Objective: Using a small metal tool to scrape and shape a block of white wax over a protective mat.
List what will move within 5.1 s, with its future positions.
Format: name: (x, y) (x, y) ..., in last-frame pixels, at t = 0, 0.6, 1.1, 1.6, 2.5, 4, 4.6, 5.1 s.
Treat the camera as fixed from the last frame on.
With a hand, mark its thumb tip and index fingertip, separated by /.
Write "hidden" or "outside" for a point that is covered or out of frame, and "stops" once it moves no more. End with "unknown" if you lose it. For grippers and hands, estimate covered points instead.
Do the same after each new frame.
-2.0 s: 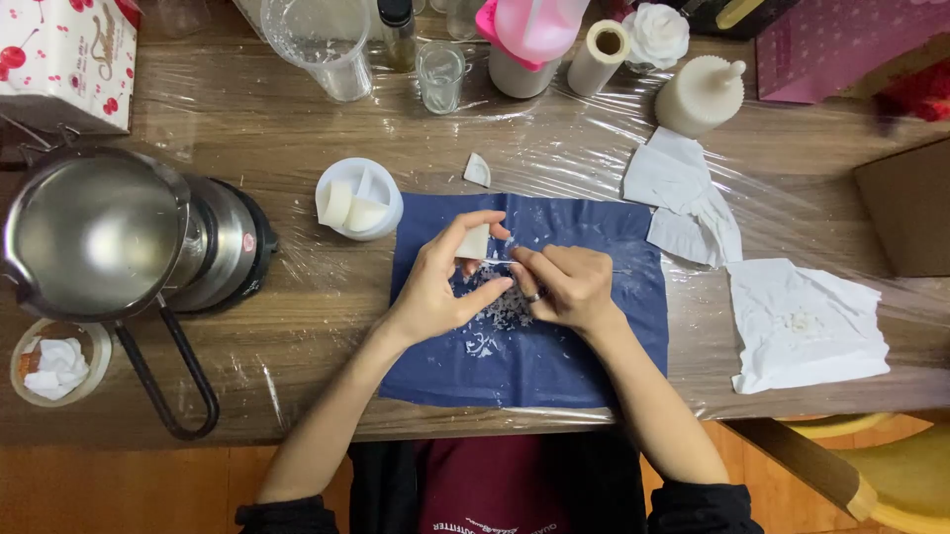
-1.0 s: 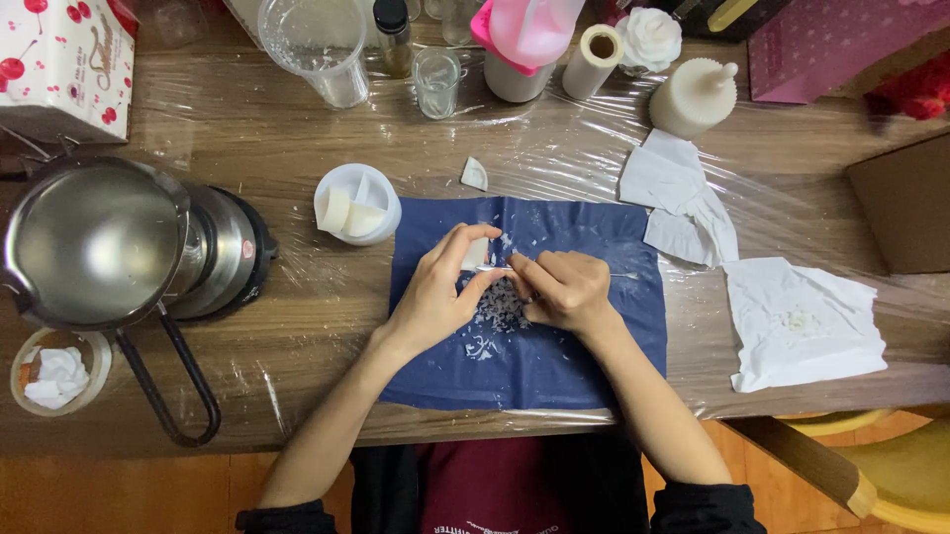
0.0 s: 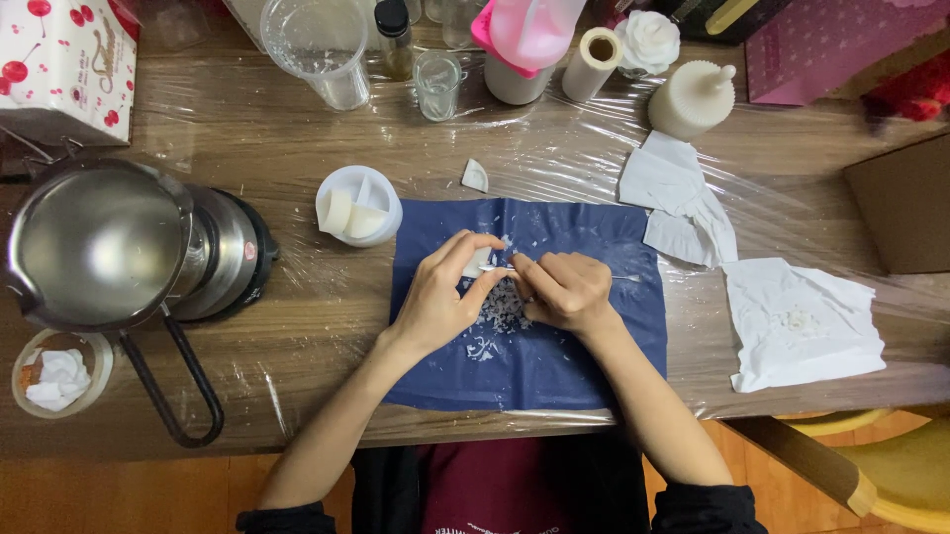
left hand: (502, 266)/(508, 244) (503, 261)/(511, 263) (488, 251)/(492, 256) (486, 265)/(480, 237) (504, 289)/(493, 230) (505, 281)/(503, 247) (504, 281)/(504, 254) (507, 279)/(507, 268)

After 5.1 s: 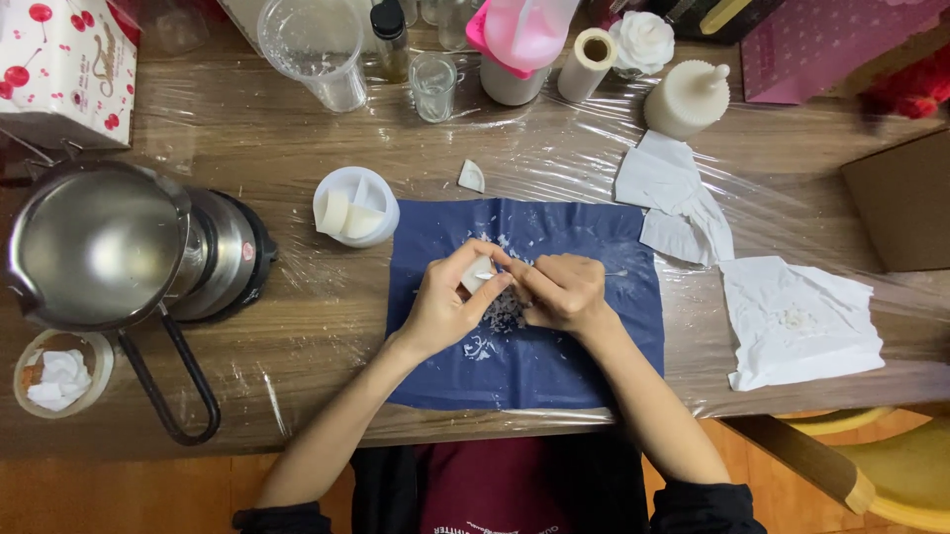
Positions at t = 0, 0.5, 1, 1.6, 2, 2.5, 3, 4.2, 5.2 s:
white wax wedge: (477, 273) (476, 268) (475, 274) (473, 282) (470, 282) (454, 275) (486, 258) (489, 271) (484, 267)
thin metal sculpting tool: (493, 276) (501, 278) (498, 276) (491, 276) (490, 273) (510, 265) (500, 280) stops
left hand: (505, 278)/(505, 268) (507, 278)/(506, 251) (507, 278)/(509, 263) (515, 274)/(521, 273) (513, 266)/(518, 271) (488, 254)/(497, 259) (512, 293)/(505, 239) (509, 281)/(501, 256) (507, 286)/(498, 247)
right hand: (521, 276)/(514, 272) (519, 281)/(511, 277) (525, 278)/(509, 273) (528, 283)/(527, 288) (526, 282)/(522, 278) (526, 267)/(525, 259) (518, 283)/(510, 275) (520, 287)/(507, 279) (512, 281)/(521, 305)

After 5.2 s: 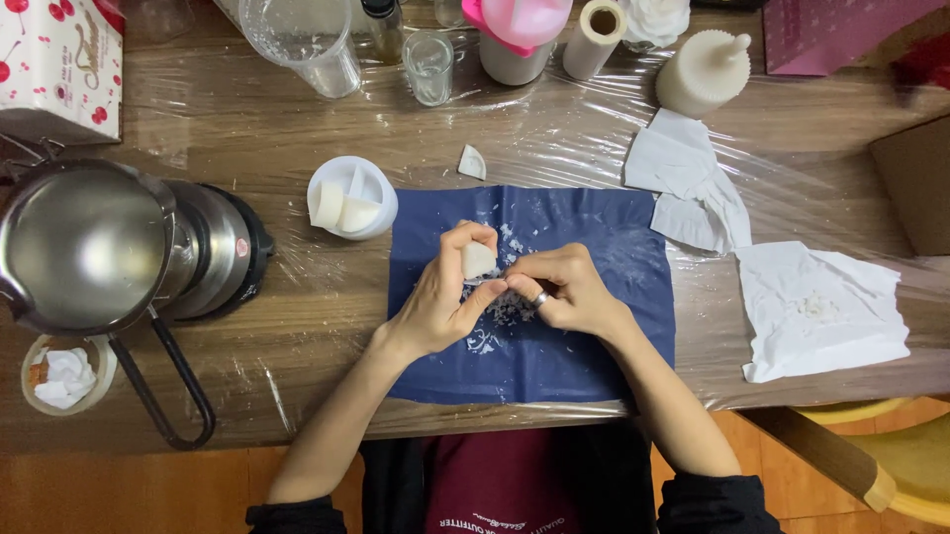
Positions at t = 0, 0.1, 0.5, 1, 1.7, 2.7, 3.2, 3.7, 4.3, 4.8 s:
white wax wedge: (478, 260) (479, 261) (478, 265) (475, 268) (471, 270) (466, 275) (463, 278) (459, 280) (443, 261) (470, 270)
thin metal sculpting tool: (494, 277) (494, 278) (493, 277) (489, 277) (483, 275) (475, 271) (475, 268) (474, 265) (515, 248) (518, 244)
left hand: (502, 279)/(492, 238) (501, 275)/(494, 238) (499, 272)/(490, 248) (497, 270)/(486, 252) (493, 268)/(482, 258) (492, 262)/(480, 260) (496, 262)/(479, 267) (497, 257)/(477, 272) (482, 245)/(480, 240) (467, 246)/(495, 253)
right hand: (508, 274)/(518, 298) (507, 273)/(514, 296) (504, 275)/(505, 290) (500, 277)/(500, 290) (498, 275)/(496, 290) (496, 272)/(492, 280) (496, 270)/(493, 280) (500, 267)/(498, 274) (540, 252)/(535, 251) (539, 247)/(527, 246)

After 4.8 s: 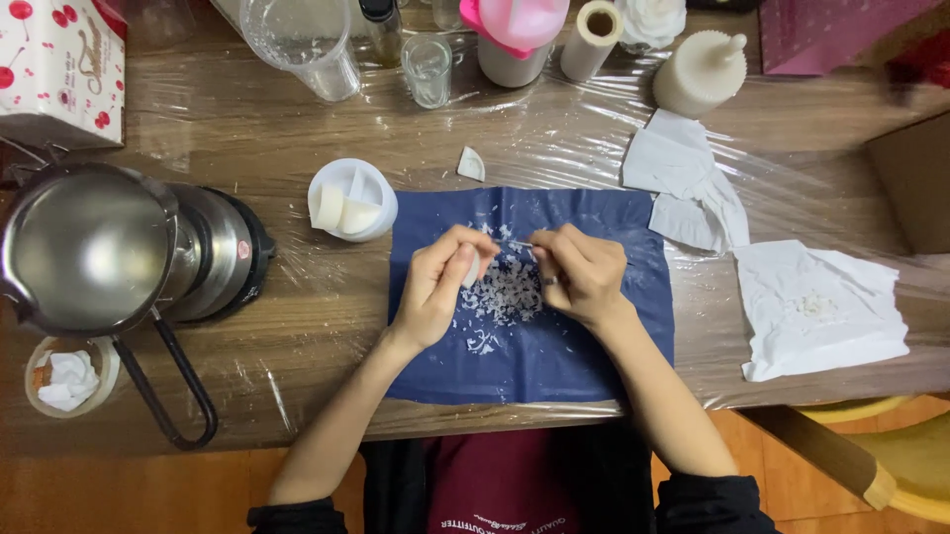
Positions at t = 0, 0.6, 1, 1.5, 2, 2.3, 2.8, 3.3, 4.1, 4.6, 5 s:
white wax wedge: (471, 268) (517, 239) (506, 237) (485, 226) (486, 211) (505, 213) (511, 219) (494, 201) (530, 271) (516, 199) (508, 225)
thin metal sculpting tool: (518, 243) (571, 217) (547, 216) (779, 244) (587, 242) (617, 238) (604, 258) (579, 252) (613, 233) (619, 208) (632, 204)
left hand: (467, 245)/(495, 251) (609, 310)/(589, 172) (602, 273)/(557, 214) (539, 229)/(520, 199) (488, 259)/(525, 144) (562, 264)/(572, 168) (549, 234)/(561, 191) (546, 254)/(528, 171) (526, 266)/(555, 253) (556, 238)/(558, 153) (560, 260)/(534, 210)
right hand: (539, 245)/(526, 245) (594, 213)/(576, 217) (582, 221)/(576, 198) (556, 244)/(543, 219) (542, 251)/(624, 243) (566, 249)/(650, 248) (629, 253)/(632, 241) (650, 259)/(617, 237) (669, 258)/(635, 225) (648, 227)/(653, 220) (695, 220)/(641, 205)

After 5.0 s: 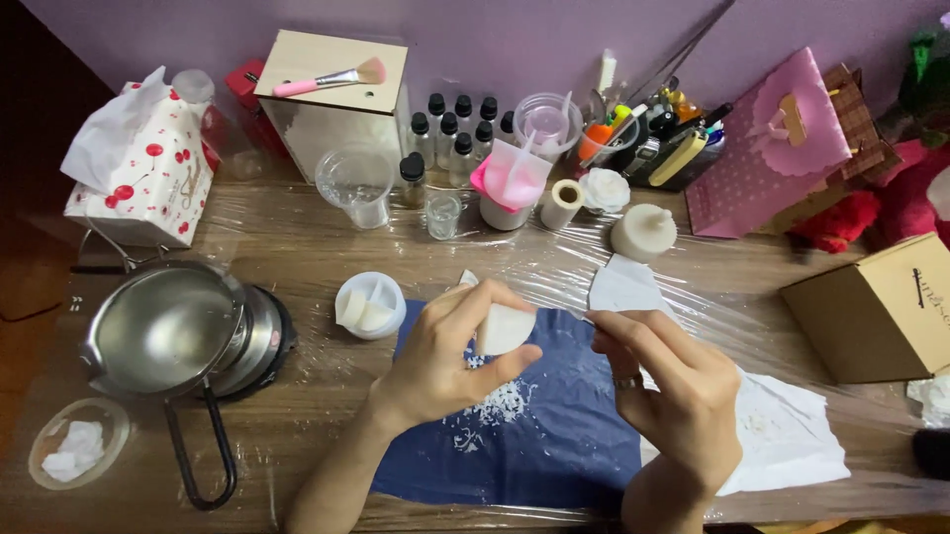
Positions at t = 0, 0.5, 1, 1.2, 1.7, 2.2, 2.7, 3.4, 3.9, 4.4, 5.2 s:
white wax wedge: (505, 328) (489, 311) (441, 253) (430, 242) (430, 289) (451, 274) (510, 273) (503, 288) (509, 303) (500, 304) (511, 317)
thin metal sculpting tool: (586, 320) (593, 314) (577, 353) (572, 360) (573, 362) (585, 333) (575, 310) (581, 315) (561, 338) (580, 342) (549, 346)
left hand: (538, 353)/(522, 319) (526, 340)/(486, 281) (409, 242)/(479, 226) (429, 269)/(431, 227) (427, 300)/(412, 283) (450, 291)/(450, 264) (499, 291)/(518, 254) (503, 319)/(491, 268) (527, 335)/(530, 278) (513, 335)/(514, 269) (499, 345)/(523, 286)
right hand: (628, 334)/(591, 321) (612, 342)/(606, 329) (579, 336)/(593, 341) (576, 335)/(600, 345) (576, 340)/(590, 342) (599, 301)/(607, 308) (585, 324)/(565, 303) (582, 326)/(578, 308) (564, 348)/(567, 342) (597, 348)/(578, 340) (564, 365)/(554, 349)

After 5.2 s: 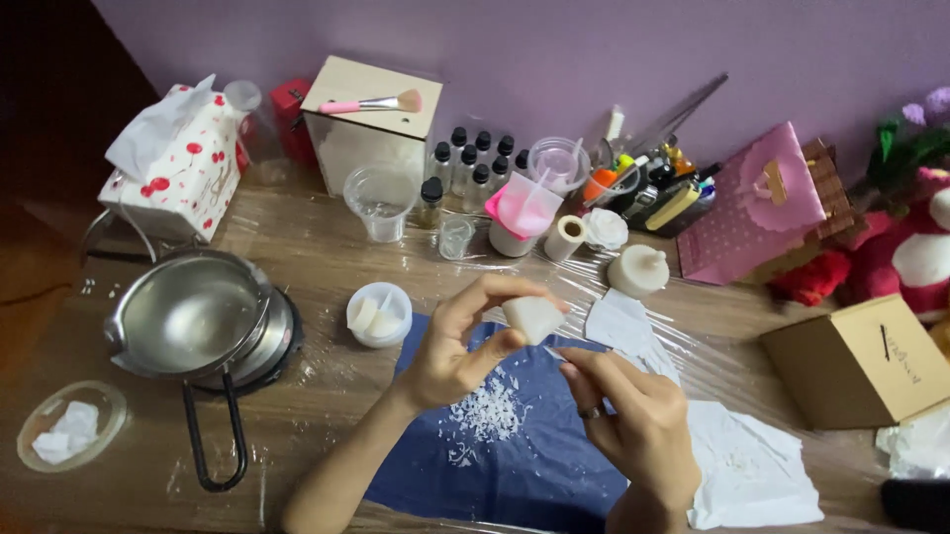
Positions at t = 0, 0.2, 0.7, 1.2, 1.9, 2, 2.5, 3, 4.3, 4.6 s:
white wax wedge: (533, 317) (526, 326) (537, 328) (539, 334) (532, 344) (530, 346) (530, 343) (521, 357) (454, 337) (437, 317)
thin metal sculpting tool: (557, 355) (558, 354) (555, 363) (561, 363) (558, 373) (554, 372) (557, 374) (694, 419) (572, 375) (560, 370)
left hand: (523, 339)/(543, 293) (518, 362)/(525, 304) (539, 367)/(552, 297) (550, 370)/(558, 306) (553, 374)/(563, 318) (558, 384)/(565, 319) (564, 393)/(560, 331) (549, 371)/(548, 341) (470, 351)/(456, 344) (475, 323)/(489, 325)
right hand: (569, 372)/(560, 358) (575, 373)/(565, 359) (581, 376)/(564, 351) (598, 371)/(571, 349) (582, 381)/(569, 361) (590, 376)/(563, 361) (576, 381)/(573, 369) (549, 385)/(567, 395) (484, 300)/(466, 300) (460, 323)/(460, 342)

